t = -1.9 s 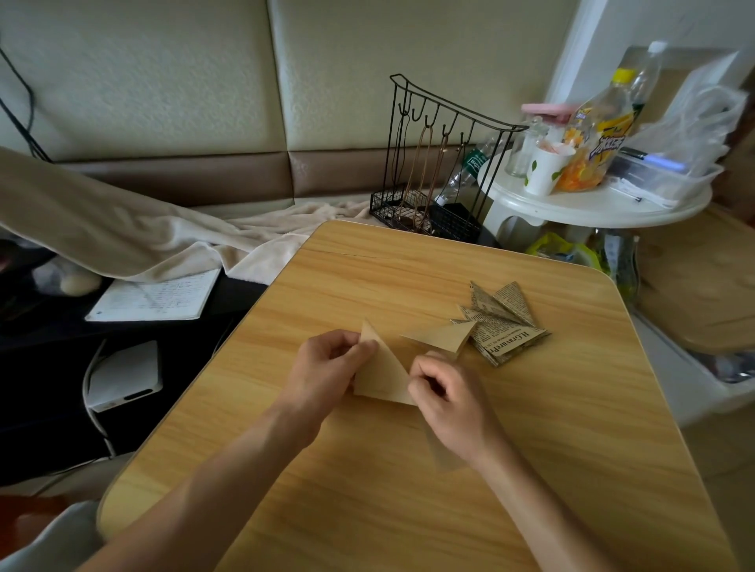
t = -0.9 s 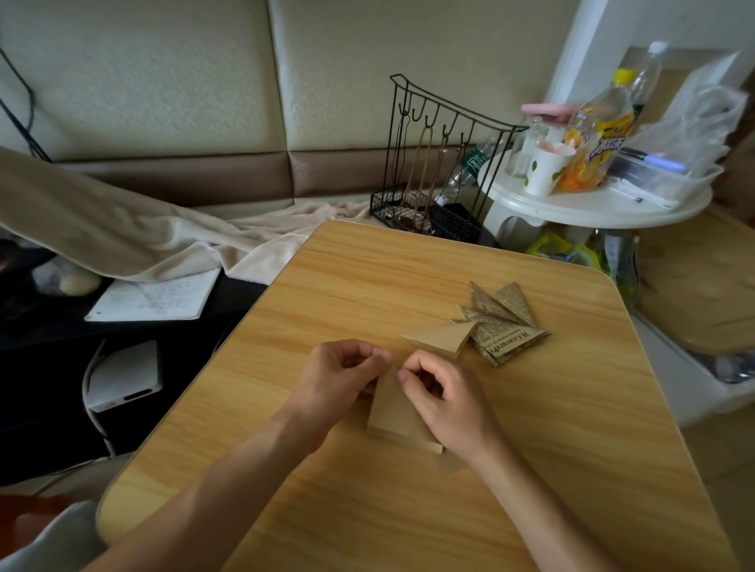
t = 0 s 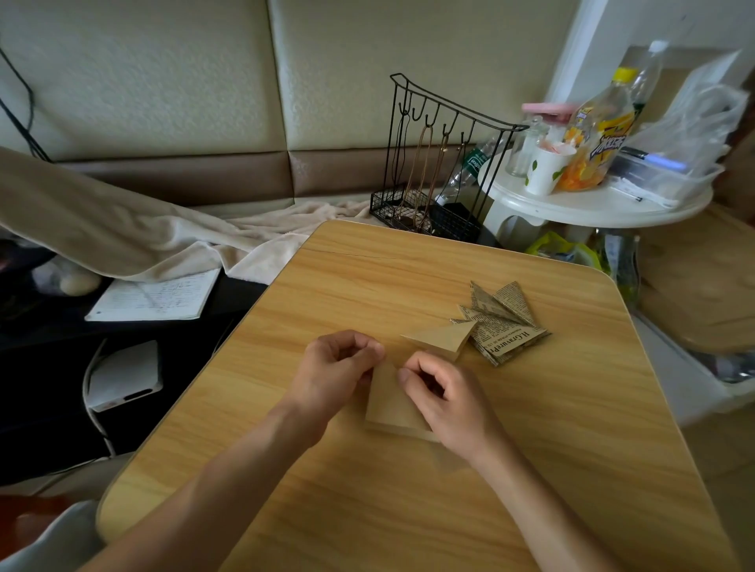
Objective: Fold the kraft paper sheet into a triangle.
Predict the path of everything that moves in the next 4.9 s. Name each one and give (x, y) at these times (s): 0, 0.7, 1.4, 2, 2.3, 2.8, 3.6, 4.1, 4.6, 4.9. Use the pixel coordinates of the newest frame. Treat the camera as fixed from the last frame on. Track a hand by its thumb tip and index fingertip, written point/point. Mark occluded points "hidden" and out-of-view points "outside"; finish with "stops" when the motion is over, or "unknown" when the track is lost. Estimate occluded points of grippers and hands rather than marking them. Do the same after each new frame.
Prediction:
kraft paper sheet: (393, 402) (379, 362) (381, 366) (399, 379) (394, 384) (375, 384) (404, 383) (408, 390) (409, 393) (409, 399)
right hand: (401, 369)/(406, 390) (412, 360)/(417, 382) (404, 370)/(415, 390) (405, 365)/(423, 336) (401, 377)/(419, 324) (398, 378)/(415, 328) (412, 361)/(412, 363) (411, 364)/(403, 355) (415, 367)/(401, 367) (420, 358)/(405, 360)

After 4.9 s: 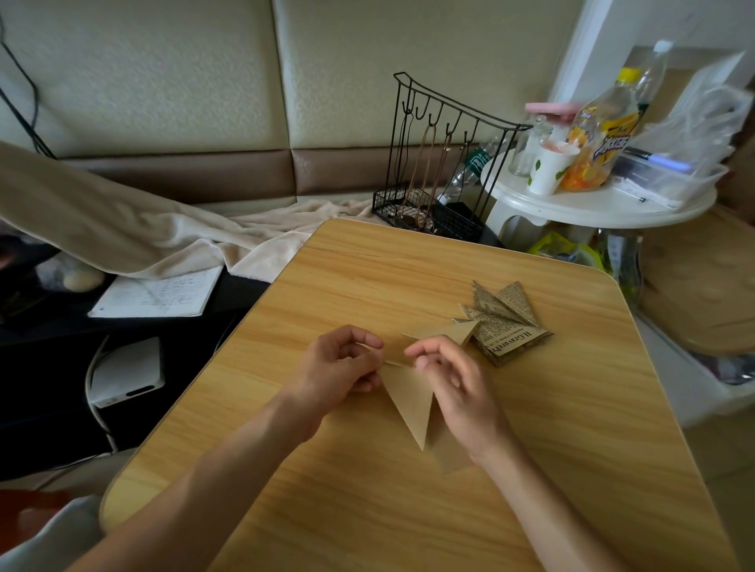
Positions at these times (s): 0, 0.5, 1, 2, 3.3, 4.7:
kraft paper sheet: (410, 397) (409, 413) (398, 397) (400, 391) (392, 394) (410, 408)
left hand: (382, 356)/(383, 347) (394, 361)/(391, 347) (379, 351)/(377, 343) (404, 415)/(402, 384) (365, 339)/(372, 354) (391, 364)/(389, 359)
right hand: (422, 357)/(407, 358) (404, 368)/(406, 385) (409, 367)/(412, 387) (409, 362)/(415, 383) stops

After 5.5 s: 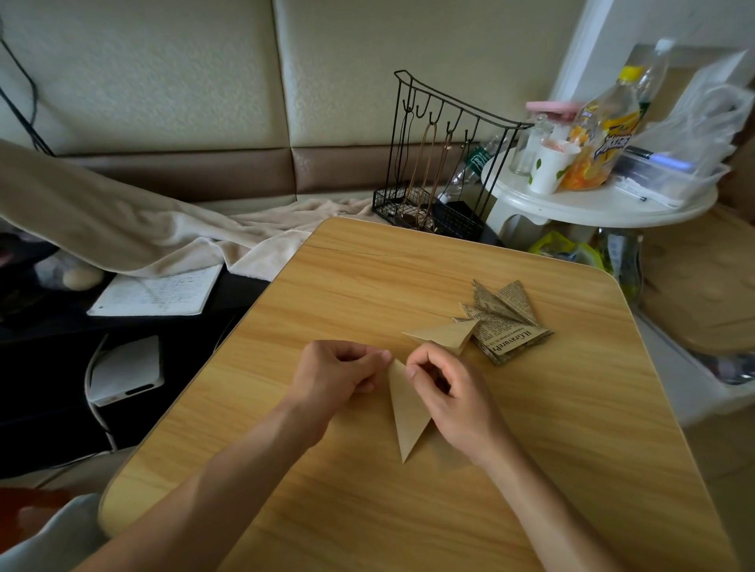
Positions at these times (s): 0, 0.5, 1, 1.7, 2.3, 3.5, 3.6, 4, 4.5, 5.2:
left hand: (392, 353)/(386, 361) (385, 354)/(387, 363) (389, 357)/(395, 370) (381, 350)/(387, 353) (379, 364)/(385, 361) (386, 363)/(387, 353) (377, 368)/(385, 353) stops
right hand: (410, 366)/(412, 380) (408, 369)/(410, 382) (406, 366)/(410, 377) (408, 367)/(411, 380) (408, 370)/(405, 372) (406, 376)/(399, 370) (406, 373)/(401, 368) stops

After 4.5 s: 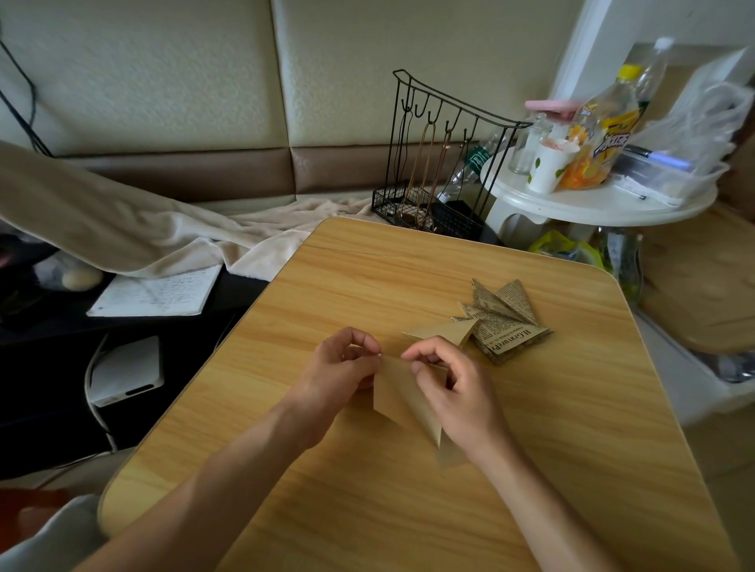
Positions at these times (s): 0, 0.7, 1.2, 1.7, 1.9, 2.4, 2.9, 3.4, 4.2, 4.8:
kraft paper sheet: (407, 399) (411, 401) (413, 401) (412, 408) (417, 406) (421, 404) (406, 397) (408, 385) (395, 367) (391, 376)
left hand: (378, 362)/(381, 354) (379, 364)/(386, 360) (382, 359)/(388, 356) (384, 366)/(386, 358) (370, 366)/(387, 362) (385, 370)/(388, 362) (376, 354)/(382, 352) (378, 353)/(382, 356) (361, 365)/(373, 356) (373, 370)/(379, 371)
right hand: (415, 365)/(404, 362) (414, 366)/(404, 364) (413, 365)/(405, 363) (408, 367)/(408, 375) (407, 367)/(408, 376) (406, 363)/(406, 375) (415, 365)/(405, 355) (409, 360)/(414, 376) (420, 369)/(414, 365) (412, 386)/(396, 369)

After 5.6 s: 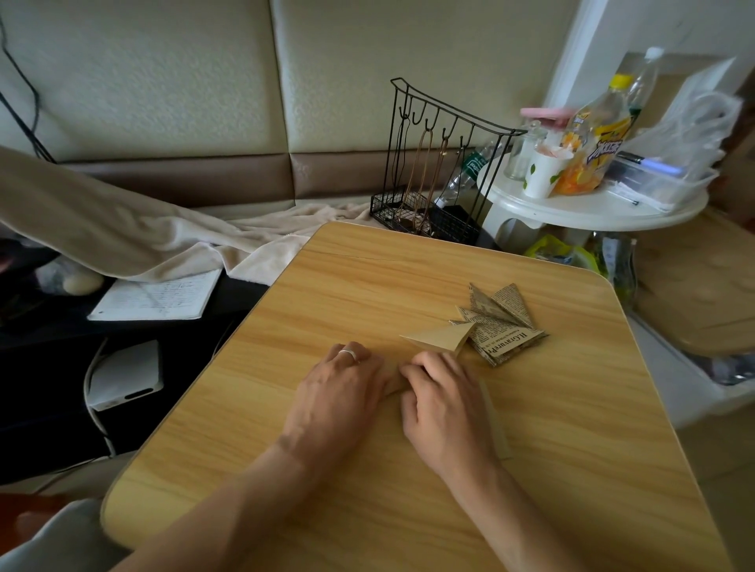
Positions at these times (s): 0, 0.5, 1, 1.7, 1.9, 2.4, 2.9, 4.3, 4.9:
kraft paper sheet: (393, 380) (397, 375) (384, 376) (379, 372) (379, 373) (385, 376) (438, 335) (452, 322) (452, 322)
kraft paper sheet: (495, 425) (495, 425) (495, 425) (495, 425) (495, 425) (495, 425) (495, 425) (399, 375) (404, 372)
left hand: (386, 368)/(383, 365) (385, 377)/(384, 356) (378, 379)/(372, 341) (386, 387)/(367, 347) (390, 390)/(370, 340) (361, 351)/(365, 351) (419, 395)/(433, 384) (398, 388)/(390, 320) (378, 360)/(384, 363)
right hand: (415, 390)/(407, 382) (437, 391)/(434, 394) (413, 390)/(394, 373) (413, 389)/(395, 377) (406, 385)/(399, 368) (418, 366)/(419, 374) (469, 352)/(473, 352) (404, 372)/(416, 362) (421, 358)/(424, 358)

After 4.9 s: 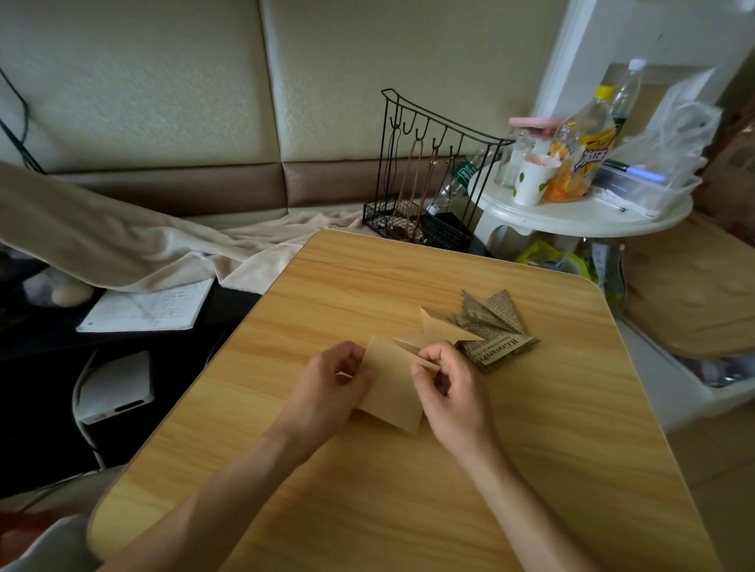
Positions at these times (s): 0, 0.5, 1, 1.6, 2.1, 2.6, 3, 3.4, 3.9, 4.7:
kraft paper sheet: (393, 383) (392, 379) (383, 381) (378, 383) (380, 377) (375, 379) (377, 384) (387, 378) (401, 370) (393, 370)
left hand: (370, 369)/(377, 372) (361, 368)/(369, 368) (344, 362)/(363, 359) (339, 352)/(361, 354) (361, 353)/(358, 350) (348, 338)/(364, 349) (380, 365)/(376, 346) (386, 376)/(380, 368) (394, 386)/(384, 373) (391, 379)/(382, 366)
right hand: (413, 366)/(416, 366) (412, 368)/(413, 371) (417, 371)/(412, 369) (410, 379)/(406, 370) (408, 372)/(407, 366) (403, 382)/(379, 362) (399, 375)/(401, 359) (396, 379)/(406, 350) (401, 376)/(403, 377) (399, 372)/(404, 356)

